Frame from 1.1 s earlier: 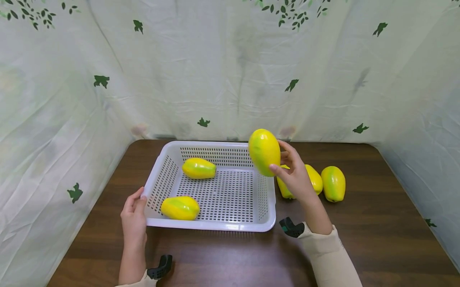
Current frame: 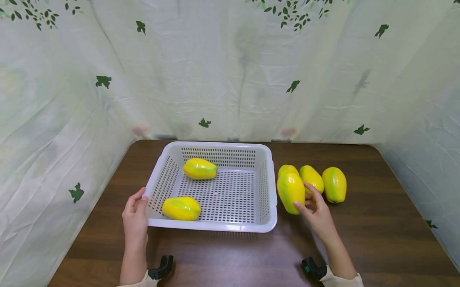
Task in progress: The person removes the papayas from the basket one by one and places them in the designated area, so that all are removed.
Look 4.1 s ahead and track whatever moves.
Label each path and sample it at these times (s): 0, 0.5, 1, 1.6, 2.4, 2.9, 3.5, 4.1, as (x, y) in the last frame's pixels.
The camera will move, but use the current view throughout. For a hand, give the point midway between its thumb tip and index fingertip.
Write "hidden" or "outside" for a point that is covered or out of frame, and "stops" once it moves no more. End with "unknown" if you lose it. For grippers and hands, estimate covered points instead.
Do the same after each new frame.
yellow-green papaya: (291, 192) (291, 212) (292, 215) (293, 216) (295, 212) stops
right hand: (293, 193) (293, 210) (291, 211) (297, 208) (303, 189) (290, 172) (257, 154) (219, 148)

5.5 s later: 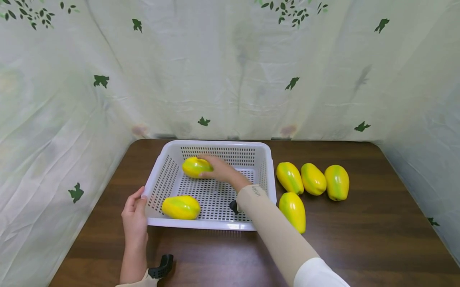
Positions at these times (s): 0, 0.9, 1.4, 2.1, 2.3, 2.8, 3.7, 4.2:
yellow-green papaya: (198, 167) (195, 170) (192, 165) (194, 150) (196, 148) (208, 140) (248, 139) (276, 154)
right hand: (191, 165) (190, 168) (189, 163) (196, 151) (199, 148) (211, 144) (254, 147) (281, 162)

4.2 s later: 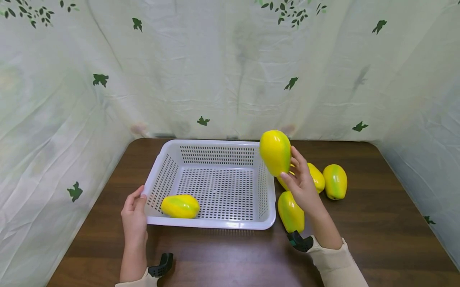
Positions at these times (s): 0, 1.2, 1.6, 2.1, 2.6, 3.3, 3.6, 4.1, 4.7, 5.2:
yellow-green papaya: (275, 153) (312, 197) (312, 208) (311, 212) (315, 213) stops
right hand: (280, 161) (314, 204) (315, 214) (314, 216) (319, 212) (322, 203) (315, 191) (290, 170) (257, 155) (222, 153)

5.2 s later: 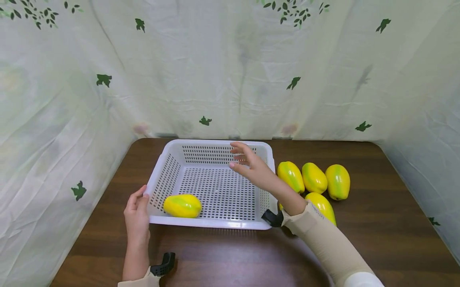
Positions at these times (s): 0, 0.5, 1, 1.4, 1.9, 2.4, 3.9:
yellow-green papaya: (183, 206) (183, 206) (183, 206) (183, 206) (183, 206) (183, 203) (198, 165)
right hand: (223, 153) (200, 163) (184, 179) (177, 192) (177, 201) (178, 197) (201, 165)

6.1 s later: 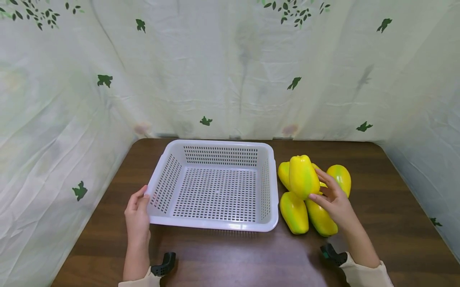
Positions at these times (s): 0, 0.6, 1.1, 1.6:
yellow-green papaya: (304, 177) (333, 187) (351, 199) (349, 213)
right hand: (306, 182) (336, 194) (352, 204) (350, 215)

